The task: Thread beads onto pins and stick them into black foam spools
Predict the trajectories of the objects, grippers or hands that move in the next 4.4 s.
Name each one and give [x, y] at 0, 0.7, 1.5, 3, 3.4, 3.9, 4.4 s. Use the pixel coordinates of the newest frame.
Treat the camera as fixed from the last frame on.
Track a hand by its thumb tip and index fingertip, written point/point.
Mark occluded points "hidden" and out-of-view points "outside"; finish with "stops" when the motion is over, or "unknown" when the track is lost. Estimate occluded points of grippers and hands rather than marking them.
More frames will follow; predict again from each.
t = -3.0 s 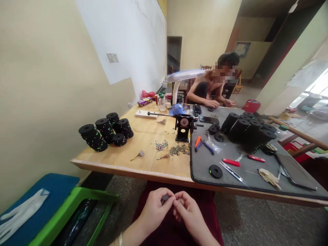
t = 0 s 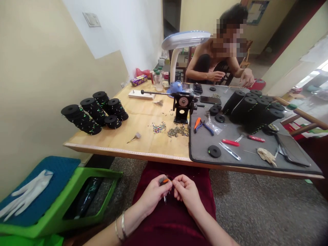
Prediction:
grey bead bundle with white stem: [162, 182] [162, 182] [163, 181] [162, 182] [161, 183] [160, 174] [149, 141]
orange bead bundle on wire stem: [166, 181] [166, 181] [167, 179] [167, 181] [165, 180] [165, 173] [154, 139]
left hand: [174, 183]/[167, 186] [173, 183]/[168, 186] [174, 179]/[170, 184] [173, 183]/[173, 184] [173, 183]/[173, 185] [167, 177]/[167, 174] [156, 144]/[157, 138]
right hand: [172, 179]/[174, 184] [172, 178]/[174, 184] [173, 177]/[176, 183] [178, 176]/[180, 182] [175, 179]/[178, 184] [176, 188]/[178, 190] [180, 182]/[183, 185]

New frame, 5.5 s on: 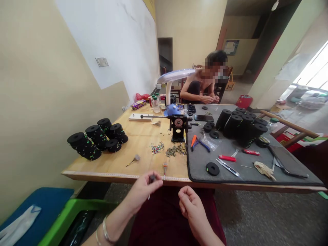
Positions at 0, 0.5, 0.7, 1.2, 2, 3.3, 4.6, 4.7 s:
grey bead bundle with white stem: [152, 179] [165, 199] [166, 204] [169, 206] [173, 209] [169, 206] stops
left hand: [163, 181]/[160, 180] [178, 200]/[175, 205] [178, 204]/[177, 210] [174, 210]/[177, 201] [179, 211]/[174, 213] [176, 205]/[173, 210] [175, 210]/[174, 213] [176, 210]/[175, 213]
right hand: [180, 191]/[181, 197] [178, 210]/[180, 214] [179, 209]/[178, 196] [177, 205]/[181, 212] [174, 205]/[178, 211] [173, 210]/[178, 218] [176, 203]/[181, 210] [177, 203]/[181, 209]

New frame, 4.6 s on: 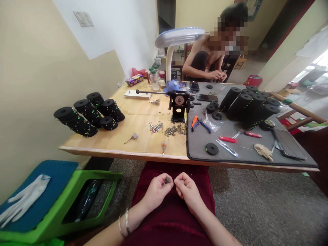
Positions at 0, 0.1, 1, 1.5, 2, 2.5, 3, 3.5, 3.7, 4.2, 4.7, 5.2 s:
grey bead bundle with white stem: [168, 180] [167, 180] [160, 177] [162, 177] [166, 176] [170, 181] [170, 182] [167, 178] [166, 178] [167, 177] [170, 180] [168, 181]
left hand: [173, 183]/[172, 186] [174, 183]/[173, 186] [165, 177]/[167, 178] [173, 176]/[171, 181] [171, 180]/[173, 180] [174, 182]/[172, 181] [177, 182]/[173, 184] [174, 179]/[171, 181] [173, 178]/[170, 180] [173, 180]/[170, 182] [174, 182]/[172, 186] [176, 183]/[175, 186]
right hand: [174, 178]/[178, 183] [175, 178]/[178, 183] [178, 181]/[181, 186] [176, 184]/[176, 190] [171, 181]/[174, 185] [175, 177]/[178, 182] [172, 178]/[176, 183] [174, 177]/[178, 183] [174, 180]/[178, 186] [172, 179]/[176, 186] [175, 177]/[177, 182] [176, 176]/[178, 180]

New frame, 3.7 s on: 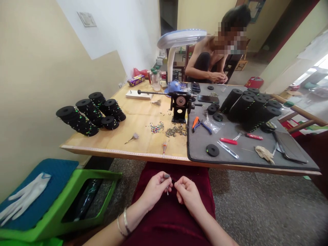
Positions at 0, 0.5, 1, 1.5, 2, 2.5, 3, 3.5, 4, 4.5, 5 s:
grey bead bundle with white stem: [167, 178] [167, 178] [170, 181] [169, 182] [165, 174] [162, 171] [161, 172] [163, 174] [154, 167] [162, 177] [166, 179]
left hand: [173, 179]/[170, 181] [173, 181]/[170, 183] [175, 183]/[173, 187] [176, 184]/[175, 187] [170, 175]/[171, 176] [168, 172]/[169, 173] [166, 172]/[168, 174] [168, 175]/[169, 176] [161, 168]/[161, 169] [174, 179]/[173, 182] [175, 177]/[175, 182]
right hand: [174, 181]/[178, 188] [173, 180]/[176, 188] [175, 178]/[177, 183] [176, 177]/[179, 182] [176, 189]/[178, 191] [172, 185]/[171, 190] [172, 186]/[169, 189] [170, 189]/[166, 191] [176, 188]/[176, 193] [174, 186]/[175, 192] [174, 178]/[176, 182]

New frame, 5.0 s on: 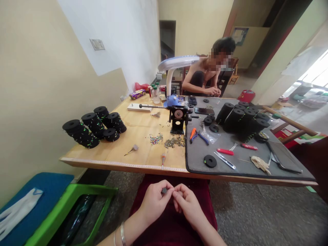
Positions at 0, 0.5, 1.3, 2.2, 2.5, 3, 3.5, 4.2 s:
grey bead bundle with white stem: [165, 191] [165, 178] [167, 162] stops
orange bead bundle on wire stem: [163, 159] [152, 149] [150, 151] stops
left hand: [173, 189]/[174, 195] [156, 157]/[155, 155] [172, 148]/[174, 148] [169, 186]/[168, 185] [166, 189]/[167, 189] [166, 188]/[167, 190] [166, 189]/[168, 190] [168, 192]/[166, 194]
right hand: [173, 190]/[174, 195] [185, 186]/[186, 192] [189, 186]/[188, 191] [174, 197]/[175, 203] [166, 197]/[169, 206] [165, 197]/[169, 204] [164, 195]/[169, 203] [167, 192]/[169, 199]

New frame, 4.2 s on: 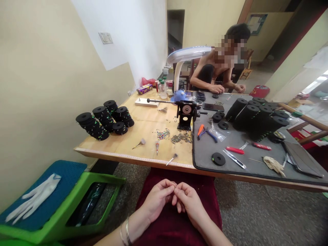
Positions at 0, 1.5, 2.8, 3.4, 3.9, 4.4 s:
grey bead bundle with white stem: [173, 158] [173, 158] [174, 188] [177, 192] [176, 191] [173, 188]
left hand: [175, 187]/[173, 188] [189, 189]/[186, 193] [178, 191]/[175, 190] [181, 193]/[176, 195] [181, 192]/[178, 193] [179, 189]/[176, 191]
right hand: [174, 187]/[176, 193] [197, 188]/[193, 176] [183, 185]/[185, 192] [178, 187]/[181, 194] [179, 186]/[182, 193] [178, 190]/[181, 198]

